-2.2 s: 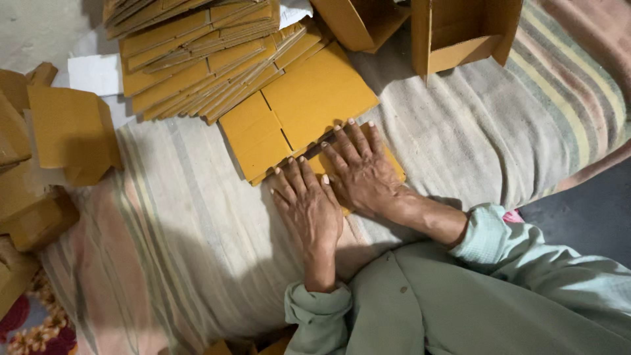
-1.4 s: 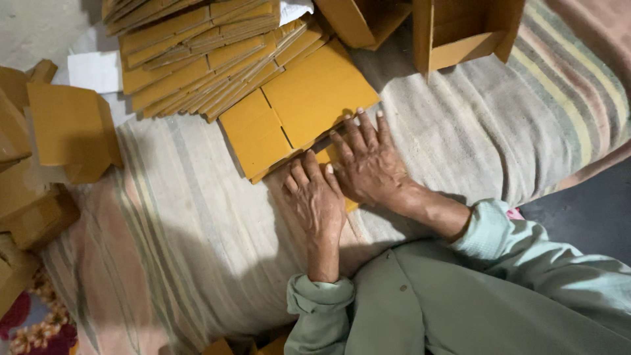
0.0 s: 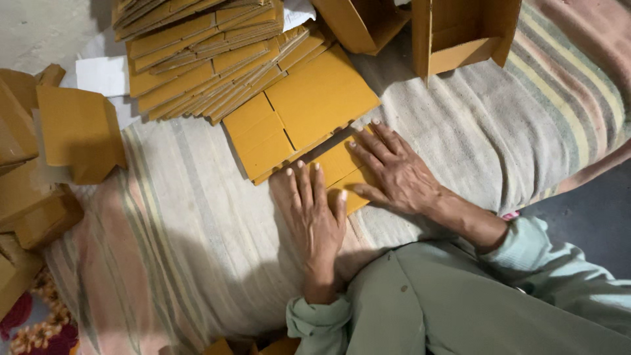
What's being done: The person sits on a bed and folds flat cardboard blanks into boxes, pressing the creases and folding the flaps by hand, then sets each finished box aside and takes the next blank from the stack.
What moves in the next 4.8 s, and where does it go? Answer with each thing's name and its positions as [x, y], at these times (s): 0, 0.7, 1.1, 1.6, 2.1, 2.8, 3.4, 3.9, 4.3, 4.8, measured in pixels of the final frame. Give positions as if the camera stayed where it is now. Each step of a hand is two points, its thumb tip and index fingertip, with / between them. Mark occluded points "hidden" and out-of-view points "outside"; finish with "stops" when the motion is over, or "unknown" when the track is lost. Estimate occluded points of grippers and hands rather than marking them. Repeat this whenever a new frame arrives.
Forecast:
small folded yellow cardboard box blank: [345, 174] [339, 168] [338, 168] [344, 178] [353, 190] stops
left hand: [341, 193]/[315, 164] [341, 208]/[317, 171] [326, 199]/[282, 172] [312, 178]/[278, 168] [305, 179]/[284, 173] [306, 193]/[300, 179] [298, 197]/[301, 180] [296, 191]/[296, 180] [299, 194]/[305, 176] [297, 194]/[302, 178]
right hand: [355, 189]/[355, 143] [382, 189]/[357, 151] [370, 180]/[366, 131] [362, 136]/[378, 104] [328, 183]/[324, 140] [344, 166]/[360, 158] [358, 174]/[363, 161] [309, 198]/[317, 186] [341, 178]/[351, 138] [348, 238]/[330, 175]

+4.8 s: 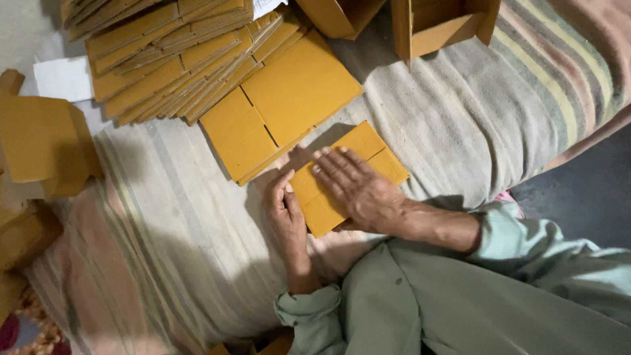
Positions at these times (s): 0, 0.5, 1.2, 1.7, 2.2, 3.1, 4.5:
left hand: [284, 189]/[289, 171] [351, 177]/[332, 150] [345, 155]/[330, 129] [299, 176]/[274, 158] [341, 162]/[321, 139] [306, 172]/[296, 159] [301, 175]/[295, 164]
right hand: [339, 229]/[317, 167] [355, 176]/[350, 139] [358, 171]/[351, 136] [366, 172]/[352, 135] [354, 172]/[348, 142] [343, 176]/[337, 139] [309, 176]/[315, 157]

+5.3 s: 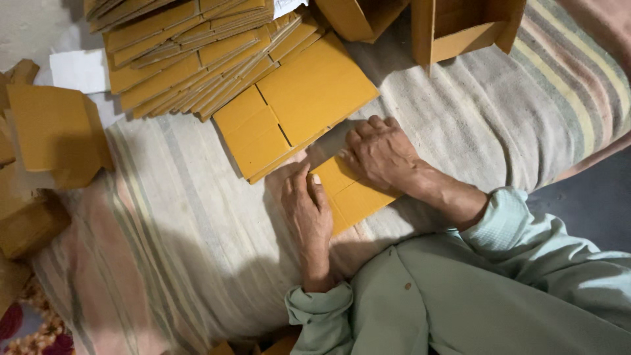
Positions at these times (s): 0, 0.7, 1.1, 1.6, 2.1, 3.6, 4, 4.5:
left hand: [315, 176]/[309, 161] [318, 176]/[307, 160] [321, 173]/[310, 160] [321, 175]/[310, 162] [315, 176]/[309, 163] [310, 181]/[294, 167] stops
right hand: [345, 156]/[357, 143] [338, 166]/[343, 142] [338, 164]/[342, 141] [341, 163]/[344, 141] [340, 163]/[342, 140] [363, 146]/[369, 124] [360, 145]/[359, 115] [362, 147]/[361, 116]

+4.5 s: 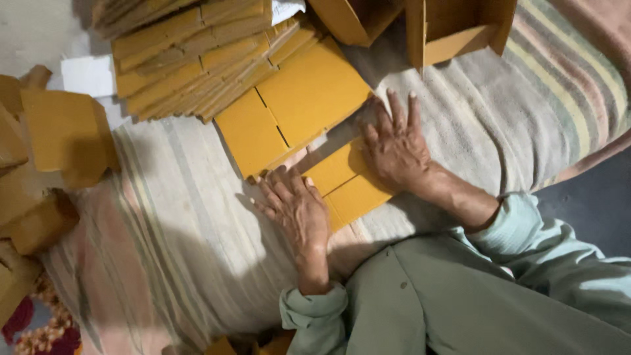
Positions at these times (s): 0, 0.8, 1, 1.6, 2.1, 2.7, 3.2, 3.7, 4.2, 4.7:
left hand: [309, 182]/[292, 167] [334, 195]/[312, 172] [331, 198]/[308, 174] [336, 201]/[307, 178] [337, 200]/[308, 177] [343, 198]/[319, 172] [344, 198]/[318, 172] [344, 197]/[316, 172] [337, 195]/[308, 173] [332, 197]/[302, 174]
right hand: [361, 148]/[361, 118] [348, 186]/[342, 150] [358, 180]/[353, 141] [360, 186]/[356, 145] [365, 184]/[360, 145] [352, 197]/[342, 160] [353, 199]/[345, 160] [356, 197]/[349, 158] [358, 192]/[350, 151] [358, 190]/[351, 149]

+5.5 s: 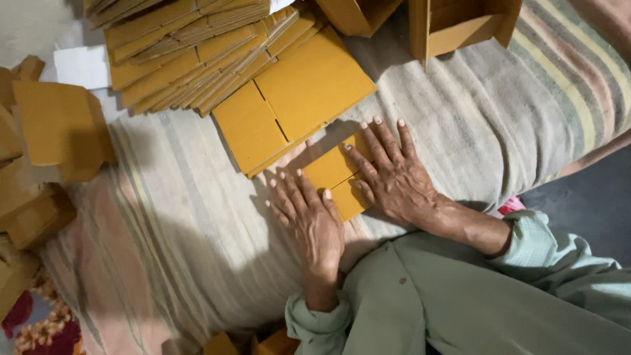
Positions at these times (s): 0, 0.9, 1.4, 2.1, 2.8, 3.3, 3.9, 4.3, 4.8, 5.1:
left hand: [325, 192]/[297, 171] [336, 167]/[317, 144] [336, 166]/[317, 145] [337, 170]/[319, 147] [337, 171]/[318, 148] [338, 175]/[319, 152] [337, 175]/[319, 153] [338, 171]/[318, 150] [331, 173]/[318, 151] [330, 173]/[318, 153]
right hand: [358, 184]/[349, 145] [342, 170]/[340, 134] [339, 168]/[339, 133] [340, 163]/[340, 137] [338, 166]/[338, 138] [340, 171]/[337, 140] [339, 173]/[336, 142] [340, 170]/[337, 139] [351, 157]/[346, 128] [353, 159]/[347, 130]

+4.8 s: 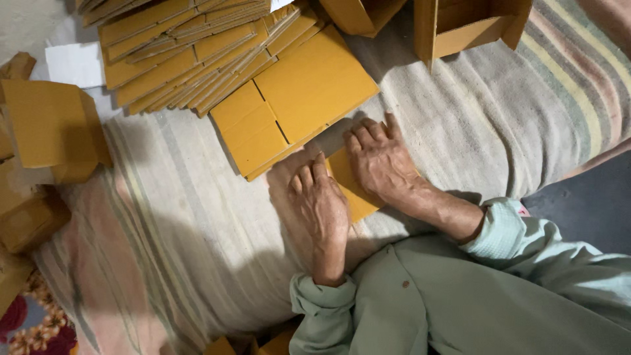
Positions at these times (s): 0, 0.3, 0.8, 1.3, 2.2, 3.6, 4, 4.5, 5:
right hand: [352, 158]/[347, 128] [354, 160]/[348, 131] [348, 165]/[349, 134] [351, 163]/[349, 134] [358, 160]/[355, 130] [357, 168]/[350, 131] stops

